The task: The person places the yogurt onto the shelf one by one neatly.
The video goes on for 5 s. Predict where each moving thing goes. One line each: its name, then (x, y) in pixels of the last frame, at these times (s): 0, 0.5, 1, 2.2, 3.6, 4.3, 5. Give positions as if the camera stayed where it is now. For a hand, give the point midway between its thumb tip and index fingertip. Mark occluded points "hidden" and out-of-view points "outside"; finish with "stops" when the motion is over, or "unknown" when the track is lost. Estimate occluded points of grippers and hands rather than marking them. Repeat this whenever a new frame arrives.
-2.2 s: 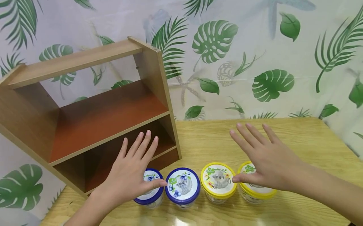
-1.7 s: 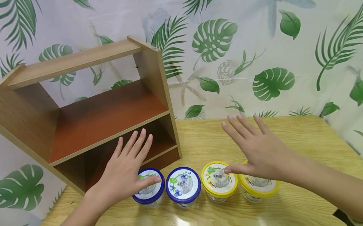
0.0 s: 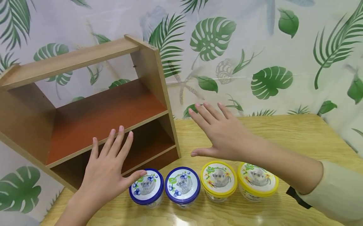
left hand: (149, 149) (142, 148) (137, 145) (126, 143) (113, 136) (113, 133) (116, 132)
right hand: (195, 131) (184, 132) (175, 134) unknown

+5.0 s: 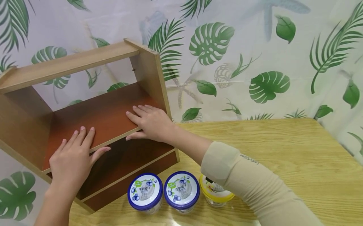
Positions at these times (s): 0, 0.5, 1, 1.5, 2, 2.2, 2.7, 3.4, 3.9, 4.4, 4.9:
small wooden shelf unit: (98, 124) (98, 124) (98, 124) (98, 124) (98, 124) (98, 124) (98, 124) (103, 123) (111, 121) (119, 119) (126, 116)
left hand: (115, 135) (113, 136) (113, 136) (114, 136) (114, 135) (114, 135) (113, 135) (118, 135) (124, 134) (131, 133) (137, 131)
right hand: (138, 125) (139, 125) (139, 125) (140, 125) (140, 125) (140, 125) (141, 124) (144, 124) (150, 125) (157, 124) (162, 123)

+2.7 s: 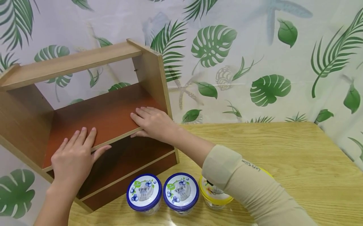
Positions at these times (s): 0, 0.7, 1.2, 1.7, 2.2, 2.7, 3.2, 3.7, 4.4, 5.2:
small wooden shelf unit: (99, 124) (104, 122) (112, 121) (120, 119) (128, 117) (134, 114) (141, 112) (149, 111) (159, 109) (168, 108)
left hand: (114, 135) (118, 135) (124, 134) (132, 133) (137, 132) unknown
right hand: (142, 124) (145, 125) (151, 126) (158, 125) (163, 124) (168, 123) (173, 122) (179, 122) (187, 121) (195, 122)

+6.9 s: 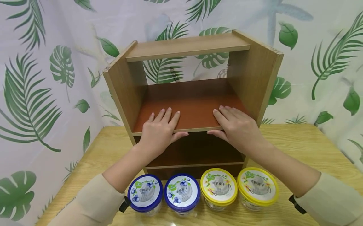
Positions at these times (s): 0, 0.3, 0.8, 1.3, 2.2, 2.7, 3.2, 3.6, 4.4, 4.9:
small wooden shelf unit: (190, 105) (194, 105) (197, 104) stops
left hand: (189, 122) (192, 122) (196, 121) stops
right hand: (215, 121) (218, 121) (222, 120) (227, 120) (244, 127) (270, 117) (277, 100) (274, 103) (278, 104) (278, 104)

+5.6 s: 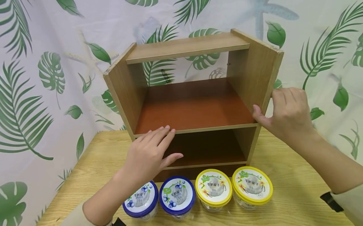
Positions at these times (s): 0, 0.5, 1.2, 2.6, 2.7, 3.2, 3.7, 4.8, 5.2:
yogurt tub with blue lid: (141, 200) (141, 200) (141, 200) (141, 200) (141, 200) (141, 200) (140, 197) (137, 190) (138, 189)
left hand: (185, 139) (179, 151) (166, 163) (157, 192) (156, 194) (151, 204) (149, 204) (145, 199) (145, 199)

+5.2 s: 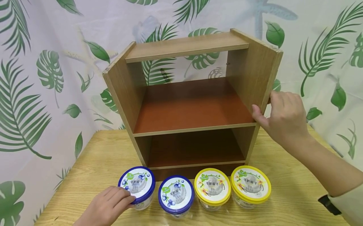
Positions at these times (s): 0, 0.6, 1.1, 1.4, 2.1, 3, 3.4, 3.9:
yogurt tub with blue lid: (137, 188) (136, 183) (141, 180) (145, 178) (162, 166) (184, 141) (191, 127) (198, 121)
left hand: (144, 198) (143, 195) (147, 193) (151, 190) (167, 179) (188, 152) (195, 137) (202, 127)

